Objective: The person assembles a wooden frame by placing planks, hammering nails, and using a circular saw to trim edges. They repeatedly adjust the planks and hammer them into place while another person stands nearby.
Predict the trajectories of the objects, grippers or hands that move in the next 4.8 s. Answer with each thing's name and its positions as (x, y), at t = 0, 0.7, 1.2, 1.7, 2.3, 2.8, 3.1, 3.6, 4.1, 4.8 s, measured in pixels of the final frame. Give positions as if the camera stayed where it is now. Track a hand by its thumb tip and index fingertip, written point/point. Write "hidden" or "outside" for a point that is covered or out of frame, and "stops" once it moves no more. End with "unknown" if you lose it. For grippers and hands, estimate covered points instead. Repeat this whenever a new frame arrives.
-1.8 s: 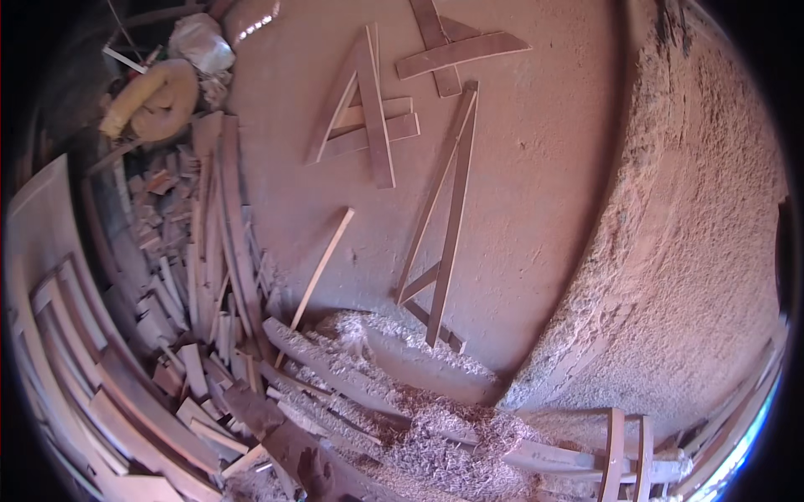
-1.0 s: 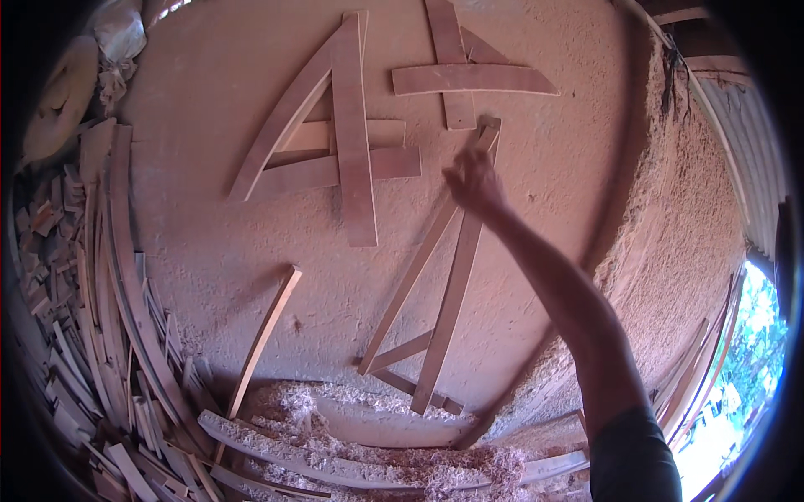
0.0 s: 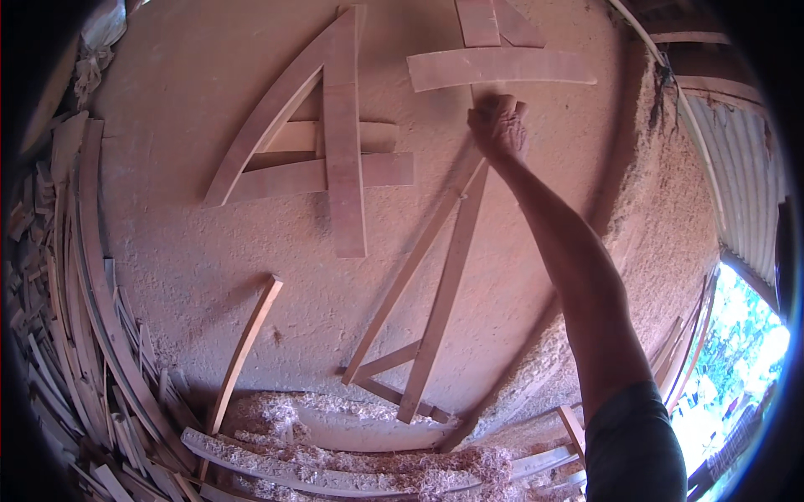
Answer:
wooden try square with diagonal brace: (495, 64) (615, 385) (622, 486) outside (644, 495) (644, 487) (643, 488) (639, 491) (643, 488) (646, 486)
left hand: outside outside outside/(559, 494) outside outside/(622, 488) outside/(623, 485) stops
right hand: (473, 115)/(500, 103) (582, 444)/(570, 435) outside outside outside outside outside unknown

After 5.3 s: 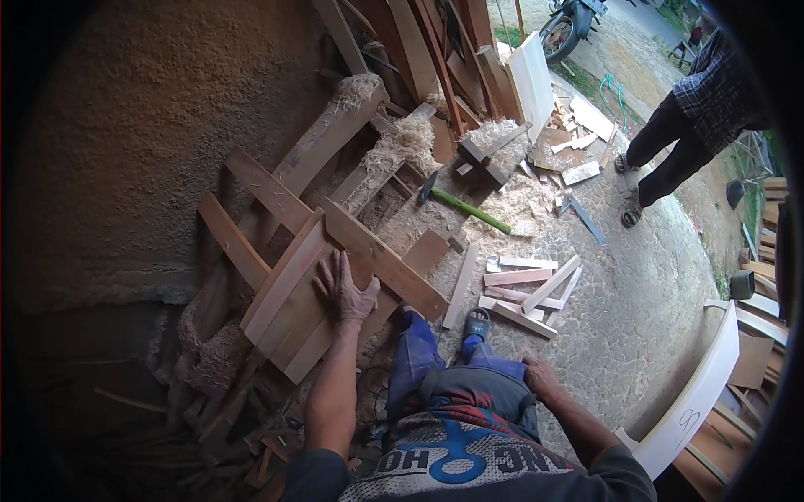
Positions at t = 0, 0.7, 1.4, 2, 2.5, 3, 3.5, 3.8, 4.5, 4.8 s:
green-handled hammer: (461, 206) (461, 206) (452, 199) (397, 225) (394, 226) (392, 223) (394, 224) (392, 221) (378, 215) (378, 214)
right hand: (521, 376)/(522, 374) (557, 350)/(550, 353) (474, 220)/(475, 211) (412, 249)/(407, 232) (412, 251)/(409, 237) (409, 250)/(406, 234) (410, 251)/(408, 235) (407, 250)/(405, 233) (394, 243)/(390, 224) (393, 242)/(390, 220)

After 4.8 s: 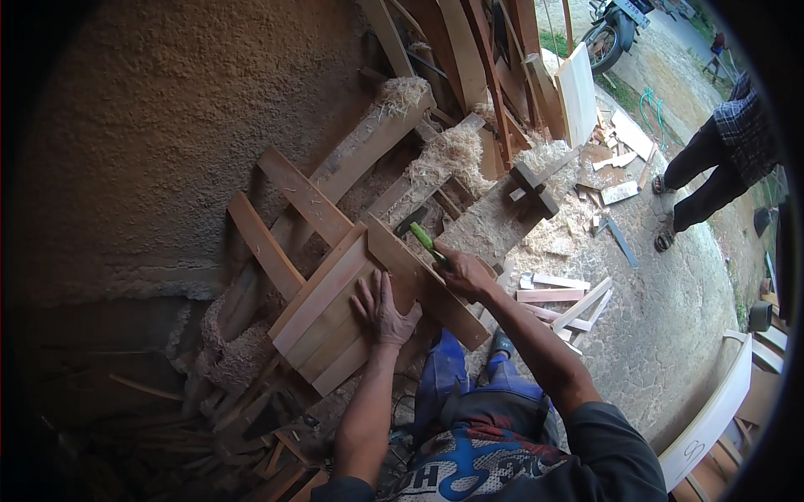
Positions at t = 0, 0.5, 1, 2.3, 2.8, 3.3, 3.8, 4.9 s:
green-handled hammer: (422, 235) (442, 251) (499, 233) (502, 244) stops
green pencil: hidden hidden hidden hidden (426, 232) (386, 222) (384, 223) (452, 289)
right hand: (436, 266)/(433, 242) (455, 284)/(453, 257) (508, 263)/(511, 239) (524, 249)/(531, 228) (436, 249)/(429, 233) (406, 240)/(401, 230) (401, 235)/(396, 227) (470, 299)/(461, 295)

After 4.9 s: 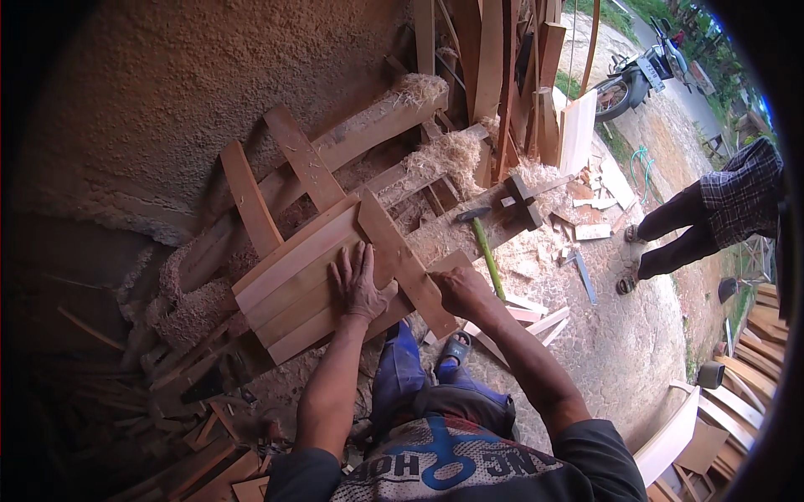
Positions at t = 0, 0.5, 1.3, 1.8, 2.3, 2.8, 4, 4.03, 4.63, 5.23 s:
wooden try square with diagonal brace: (404, 266) (400, 271) (368, 289) (368, 290) (369, 289) (360, 289) (360, 289) (360, 289) (360, 289) hidden
green pencil: (431, 275) (466, 278) (470, 299) (472, 311) (477, 319) hidden hidden hidden hidden hidden
left hand: (394, 283)/(367, 245) (387, 285)/(362, 247) (355, 305)/(330, 269) (355, 303)/(331, 269) (356, 303)/(332, 269) (343, 293)/(301, 266) (425, 433)/(415, 427) (421, 433)/(413, 428) (447, 443)/(454, 438) (331, 458)/(335, 454)
right hand: (447, 287)/(439, 282) (470, 307)/(463, 287) (475, 329)/(467, 308) (479, 340)/(470, 319) (484, 345)/(476, 328) (517, 374)/(518, 370) (500, 369)/(503, 365) (497, 368)/(500, 364) (321, 422)/(321, 421) (287, 427)/(289, 424)

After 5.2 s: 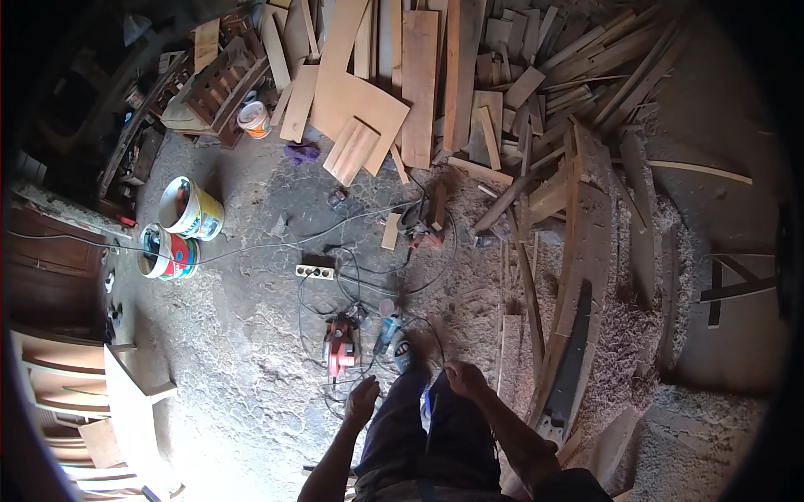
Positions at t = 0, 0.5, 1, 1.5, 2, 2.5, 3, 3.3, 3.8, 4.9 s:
circular saw: (425, 231) (425, 231) (415, 222) (422, 217) (415, 217) (399, 211) (394, 220) stops
left hand: (376, 388)/(373, 380) (389, 358)/(382, 350) (374, 299)/(366, 287) (370, 302)/(356, 290) (372, 295)/(360, 283) (370, 296)/(357, 285) (373, 235)/(357, 232) (376, 224)/(361, 220) stops
right hand: (446, 370)/(445, 366) (416, 285)/(417, 284) (410, 250)/(413, 248) (414, 241)/(411, 229) (400, 231)/(388, 214) (385, 232)/(370, 226) (372, 252)/(366, 244) (378, 261)/(376, 252) (396, 249)/(391, 261) (388, 251)/(392, 257)

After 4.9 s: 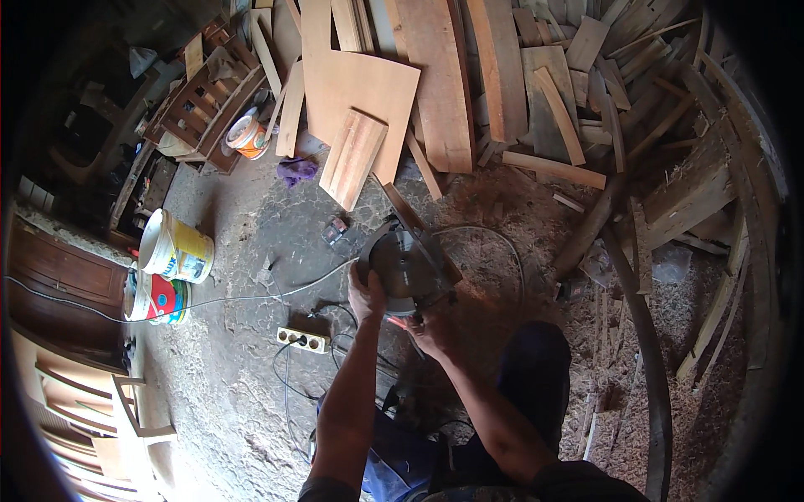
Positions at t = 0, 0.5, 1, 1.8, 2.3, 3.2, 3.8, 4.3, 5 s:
right hand: (402, 319)/(412, 326) (426, 316)/(406, 323) (421, 318)/(429, 315) (426, 315)/(423, 313) (424, 312)/(426, 311) (414, 320)/(405, 330) (412, 320)/(409, 325) (423, 317)/(408, 324) (390, 333)/(381, 311)

